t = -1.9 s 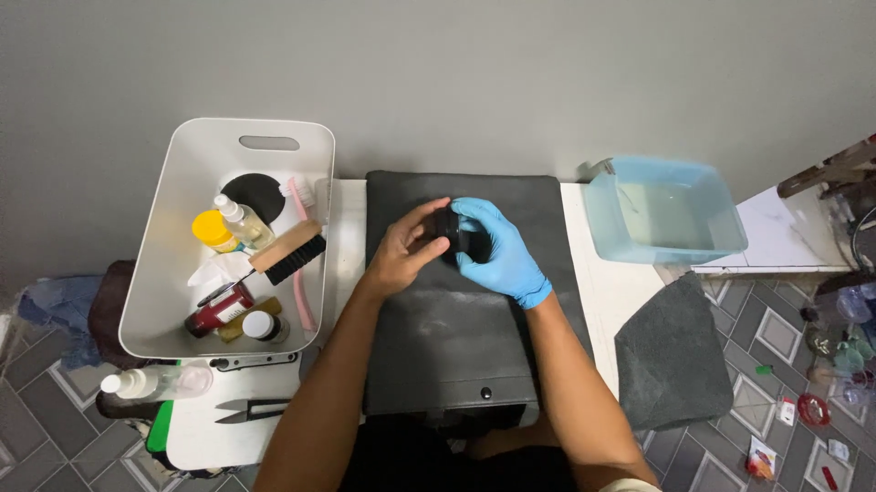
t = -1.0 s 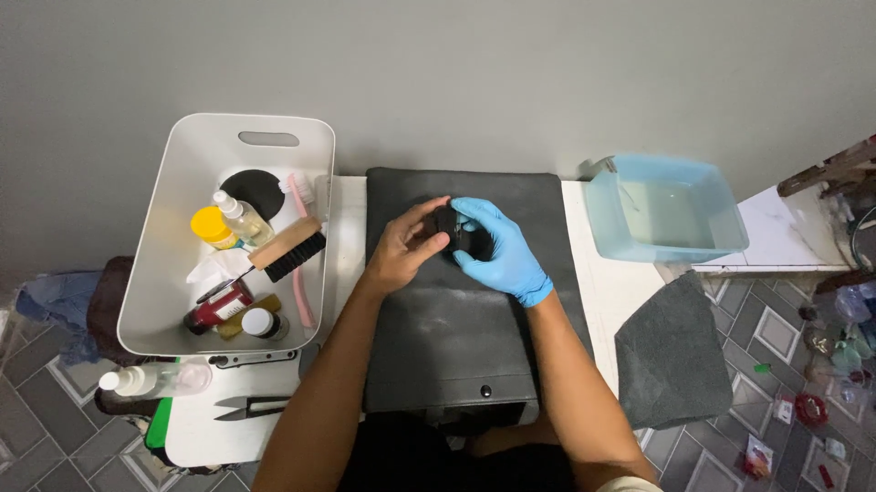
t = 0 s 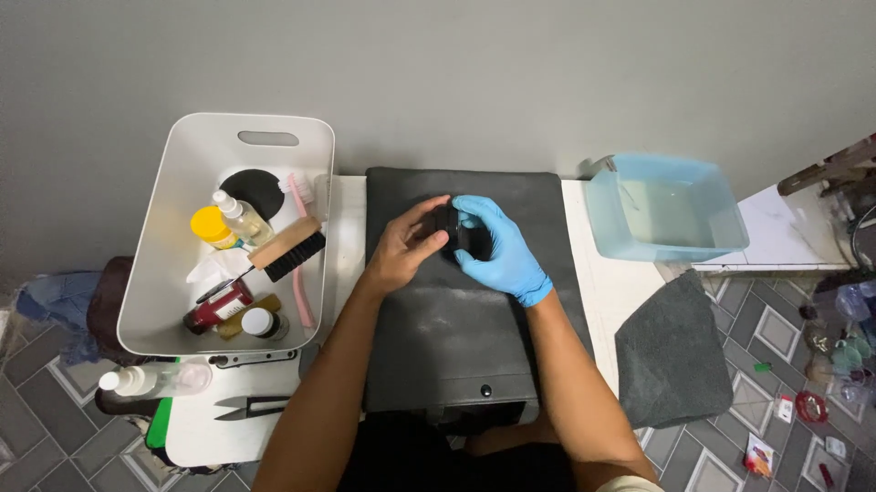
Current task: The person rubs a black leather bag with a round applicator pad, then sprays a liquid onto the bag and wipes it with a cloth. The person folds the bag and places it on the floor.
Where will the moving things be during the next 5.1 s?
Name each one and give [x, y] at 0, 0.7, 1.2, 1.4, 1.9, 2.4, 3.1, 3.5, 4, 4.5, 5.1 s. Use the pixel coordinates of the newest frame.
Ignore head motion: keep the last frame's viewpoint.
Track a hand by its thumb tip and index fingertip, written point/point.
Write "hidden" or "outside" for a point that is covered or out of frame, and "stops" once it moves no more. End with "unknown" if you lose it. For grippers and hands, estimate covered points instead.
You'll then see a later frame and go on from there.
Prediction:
right hand: [457, 254]/[455, 203] [451, 251]/[453, 201] [450, 249]/[454, 197] [455, 251]/[457, 199] [456, 253]/[454, 201] [455, 254]/[453, 203] [452, 258]/[450, 208] [454, 250]/[453, 204] [456, 241]/[459, 198] [454, 246]/[458, 198] [457, 234]/[462, 193]

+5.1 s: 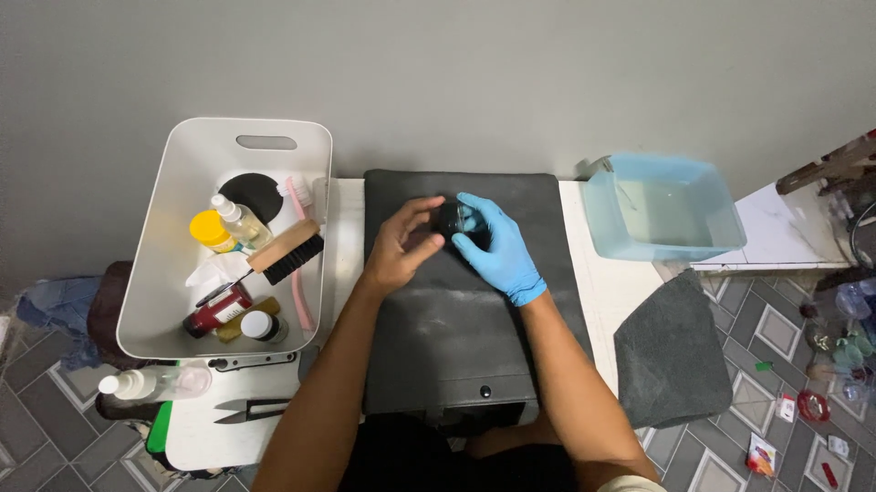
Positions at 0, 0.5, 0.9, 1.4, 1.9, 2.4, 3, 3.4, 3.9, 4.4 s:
round black polish tin: [450, 221] [449, 227] [448, 226] [448, 242] [453, 235] [452, 230] [440, 241] [441, 239] [435, 237] [400, 217]
round black applicator pad: [478, 241] [478, 241] [478, 241] [478, 241] [478, 241] [478, 241] [478, 241] [478, 241] [478, 241] [445, 229]
left hand: [443, 238]/[443, 201] [441, 224]/[450, 209] [439, 231]/[438, 208] [462, 242]/[469, 224] [464, 262]/[457, 218] [431, 220]/[446, 205] [419, 218]/[435, 222] [425, 223]/[435, 226] [423, 226]/[432, 228] [372, 205]/[397, 204]
right hand: [455, 235]/[459, 194] [452, 250]/[455, 200] [451, 249]/[453, 201] [449, 258]/[441, 203] [470, 229]/[447, 197] [452, 248]/[453, 202] [422, 268]/[443, 214] [426, 255]/[442, 219] [431, 247]/[436, 223] [451, 220]/[467, 190]

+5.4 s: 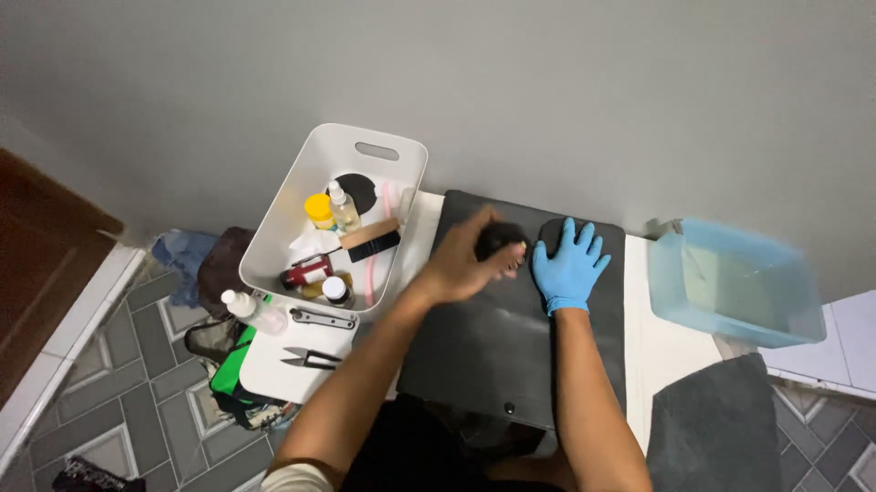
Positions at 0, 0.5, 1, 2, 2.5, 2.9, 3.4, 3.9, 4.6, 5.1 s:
round black polish tin: [501, 245] [368, 130] [348, 188] stops
round black applicator pad: [558, 241] [559, 239] [558, 243] [526, 363] [527, 369] [523, 372] [524, 370] [523, 372] [490, 373] [491, 235]
left hand: [524, 253]/[508, 242] [368, 135]/[363, 116] [425, 187]/[429, 142] [481, 355]/[490, 330] [653, 482]/[716, 483] outside/[647, 467] [642, 484]/[657, 457] [642, 449]/[670, 460] [459, 366]/[455, 325] [454, 357]/[450, 317]
right hand: [539, 245]/[569, 222] [539, 242]/[567, 219] [539, 245]/[566, 223] [504, 385]/[522, 337] [506, 393]/[525, 352] [503, 393]/[523, 354] [506, 392]/[526, 354] [509, 394]/[529, 354] [485, 398]/[482, 363] [462, 251]/[477, 220]

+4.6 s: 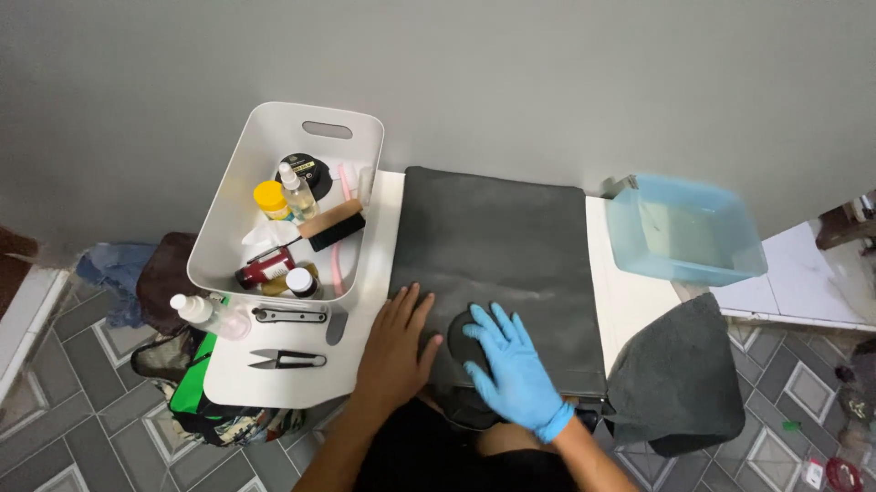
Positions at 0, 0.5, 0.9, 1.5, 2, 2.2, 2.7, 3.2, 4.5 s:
round black applicator pad: [472, 339] [458, 204] [510, 198] [510, 355] [460, 313] [426, 267] [490, 302] [559, 340] [505, 209]
left hand: [441, 336]/[432, 296] [435, 328]/[426, 288] [433, 326]/[422, 294] [480, 363]/[482, 320] [460, 341]/[464, 303] [446, 279]/[442, 244] [572, 242]/[565, 200] [552, 387]/[574, 331] [527, 207]/[515, 186]
right hand: [469, 364]/[462, 331] [429, 223]/[440, 190] [503, 214]/[492, 193] [502, 397]/[518, 333] [546, 341]/[555, 300] [530, 341]/[541, 305] [529, 344]/[531, 314] [575, 347]/[593, 318] [545, 335]/[552, 310]

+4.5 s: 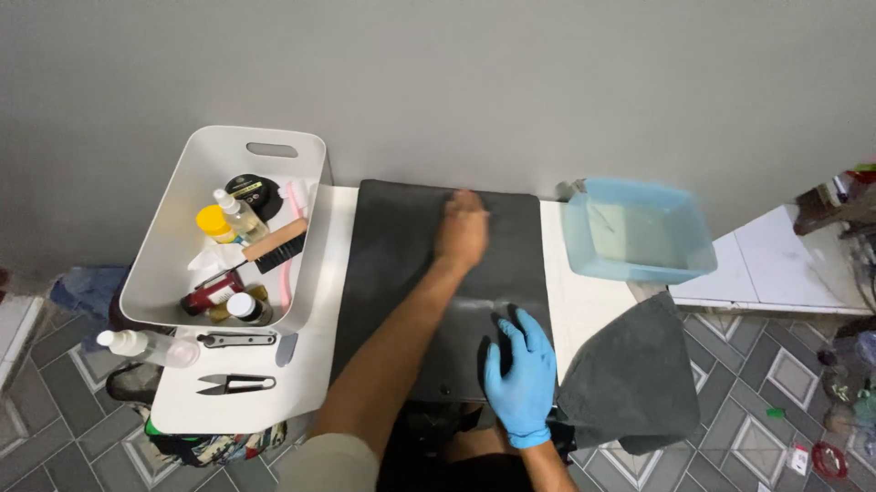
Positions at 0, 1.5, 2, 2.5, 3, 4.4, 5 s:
round black applicator pad: [463, 216] [372, 311] [369, 251] [365, 268] [511, 301] [456, 383] [431, 405]
left hand: [484, 213]/[471, 193] [374, 350]/[377, 317] [365, 356]/[355, 317] [379, 357]/[342, 310] [380, 360]/[353, 311] [380, 367]/[369, 325] [400, 400]/[401, 366]
right hand: [494, 344]/[500, 319] [461, 355]/[458, 329] [364, 278]/[352, 263] [359, 295]/[349, 278] [493, 319]/[493, 291] [444, 424]/[425, 385] [441, 393]/[437, 367]

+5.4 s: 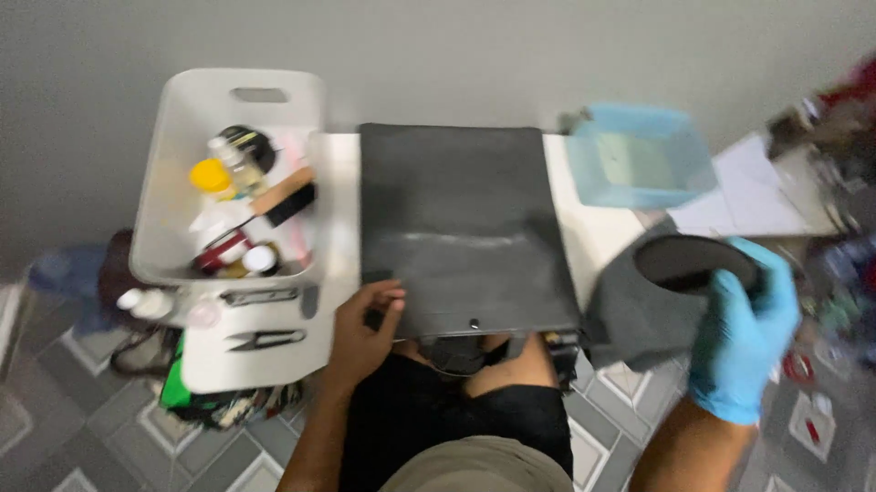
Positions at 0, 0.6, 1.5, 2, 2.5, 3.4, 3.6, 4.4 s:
round black applicator pad: [691, 265] outside [337, 115] [288, 152] stops
clear spray bottle of yellowish liquid: [239, 165] [239, 165] [235, 160] [448, 269] [519, 288] [554, 292] [759, 285] [580, 359]
left hand: [400, 302]/[398, 285] [397, 307]/[406, 292] [394, 313]/[399, 301] [416, 256]/[422, 230] [515, 246]/[518, 238] [466, 329]/[464, 312] [461, 334]/[460, 314] [462, 328]/[468, 315]
right hand: [716, 280]/[736, 245] [518, 96]/[544, 97] [225, 164]/[248, 161] [431, 264]/[453, 170] [493, 294]/[513, 239] [598, 294]/[577, 272] [765, 288]/[788, 273] [602, 341]/[562, 274]

